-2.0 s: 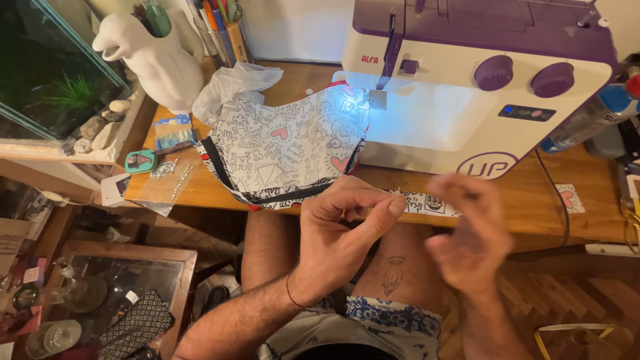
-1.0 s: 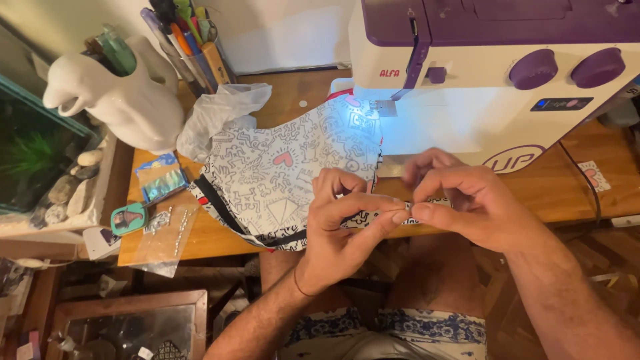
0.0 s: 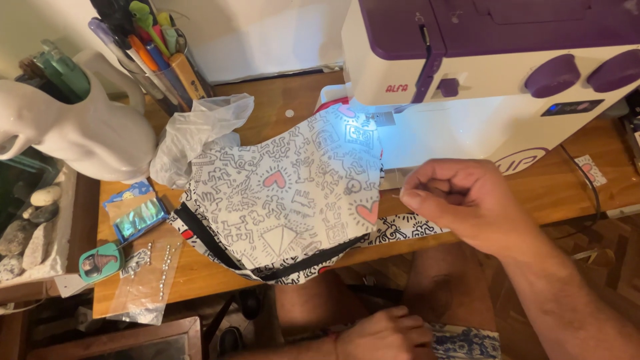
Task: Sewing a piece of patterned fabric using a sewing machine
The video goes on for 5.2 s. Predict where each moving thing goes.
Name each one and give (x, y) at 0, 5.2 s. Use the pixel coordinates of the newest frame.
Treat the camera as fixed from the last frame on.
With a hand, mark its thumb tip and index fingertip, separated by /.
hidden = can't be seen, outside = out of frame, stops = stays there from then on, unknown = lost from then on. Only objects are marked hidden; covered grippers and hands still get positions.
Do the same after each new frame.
right hand: (405, 198)/(402, 196) (390, 117)/(413, 142)

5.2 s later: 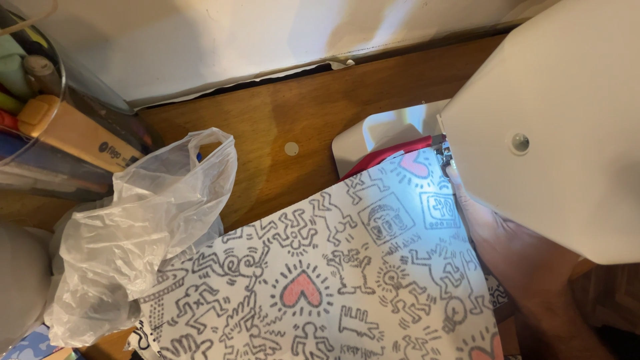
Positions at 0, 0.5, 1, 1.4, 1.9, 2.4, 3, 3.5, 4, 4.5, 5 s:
white doodle-patterned fabric piece with hearts, black zipper and red lining: (325, 295) (325, 295) (325, 295) (325, 295) (325, 295) (314, 337) (339, 351) outside outside stops
right hand: (450, 155)/(494, 198) (453, 190)/(461, 186) outside/(508, 305) outside (464, 168)/(453, 159) (457, 191)/(460, 163) (443, 178)/(478, 185) (458, 203)/(464, 199) (588, 242)/(581, 239) (519, 209)/(503, 187) (514, 265)/(514, 260)

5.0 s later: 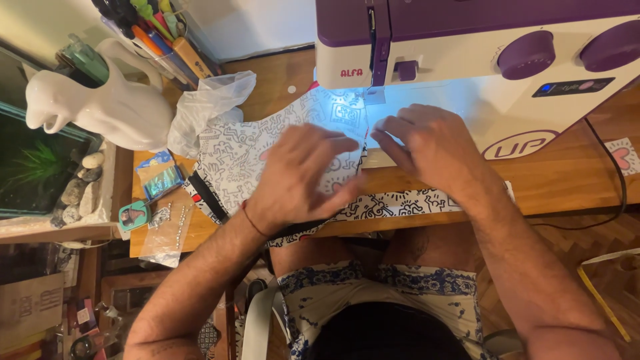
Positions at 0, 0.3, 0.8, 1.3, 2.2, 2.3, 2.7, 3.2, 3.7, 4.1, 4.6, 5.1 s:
left hand: (359, 175)/(351, 136) (372, 186)/(348, 138) (369, 193)/(346, 139) (367, 197)/(343, 141) (357, 188)/(338, 137) (351, 159)/(333, 127) (360, 127)/(343, 98) (370, 126)/(352, 97) (368, 127)/(350, 97) (366, 126)/(349, 99) (366, 126)/(346, 99) (365, 124)/(344, 104)
right hand: (376, 135)/(381, 136) (384, 132)/(385, 130) (398, 90)/(403, 72) (398, 89)/(400, 72) (386, 94)/(383, 78) (385, 97)/(382, 80) (395, 120)/(387, 103) (388, 148)/(376, 134) (410, 131)/(398, 125) (434, 116)/(420, 104) (420, 110)/(404, 79) (440, 108)/(406, 84)

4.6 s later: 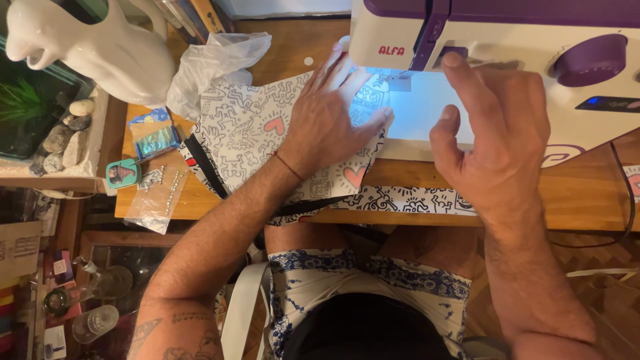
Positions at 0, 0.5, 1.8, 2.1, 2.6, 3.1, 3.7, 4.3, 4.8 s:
white doodle-patterned fabric piece with hearts, black zipper and red lining: (284, 142) (282, 136) (285, 135) (285, 134) (284, 128) (283, 126) (283, 121) stops
left hand: (389, 110)/(371, 78) (388, 108)/(368, 82) (392, 108)/(371, 72) (391, 107)/(367, 70) (391, 103)/(370, 48) (391, 100)/(374, 51) (389, 95)/(375, 45) (389, 91)/(371, 30) (387, 118)/(357, 104)
right hand: (457, 102)/(451, 62) (479, 103)/(449, 69) (428, 125)/(415, 111) (415, 145)/(398, 135) (416, 145)/(398, 132) (419, 138)/(403, 125) (380, 155)/(377, 139) (383, 149)/(377, 133) (379, 152)/(384, 141)

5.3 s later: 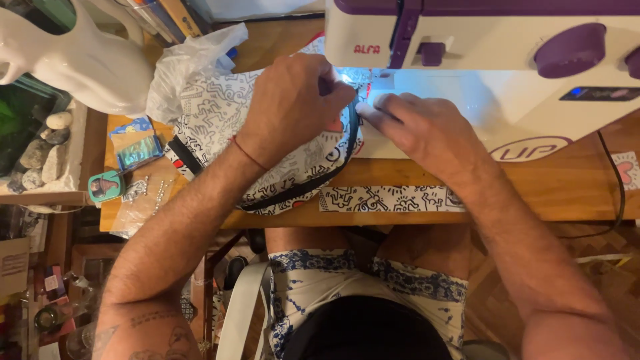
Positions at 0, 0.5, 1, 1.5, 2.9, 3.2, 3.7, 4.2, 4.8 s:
white doodle-patterned fabric piece with hearts, black zipper and red lining: (264, 126) (257, 124) (270, 121) (271, 124) (251, 119) (246, 115) (254, 111) (259, 106) (260, 109)
left hand: (343, 92)/(328, 103) (339, 90)/(328, 96) (359, 139)/(351, 133) (357, 145)/(342, 141) (345, 130)/(322, 79) (338, 135)/(313, 68) (336, 120)/(345, 90) (334, 115)/(346, 108) (320, 121)/(325, 132)
right hand: (398, 125)/(366, 108) (397, 116)/(362, 114) (381, 154)/(377, 163) (382, 125)/(378, 116) (376, 110)/(385, 113) (379, 106)/(378, 112) (377, 112)/(372, 110) (377, 114)/(368, 113) (379, 123)/(364, 114)

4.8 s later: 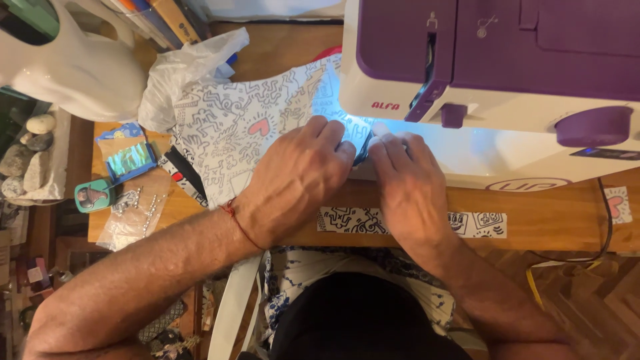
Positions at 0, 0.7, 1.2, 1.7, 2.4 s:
left hand: (328, 154)/(332, 166) (335, 150)/(328, 174) (349, 149)/(356, 150) (344, 157)/(330, 171) (349, 155)/(314, 170)
right hand: (387, 158)/(373, 149) (383, 161)/(374, 152) (386, 158)/(373, 148) (376, 183)/(373, 147) (351, 193)/(372, 142)

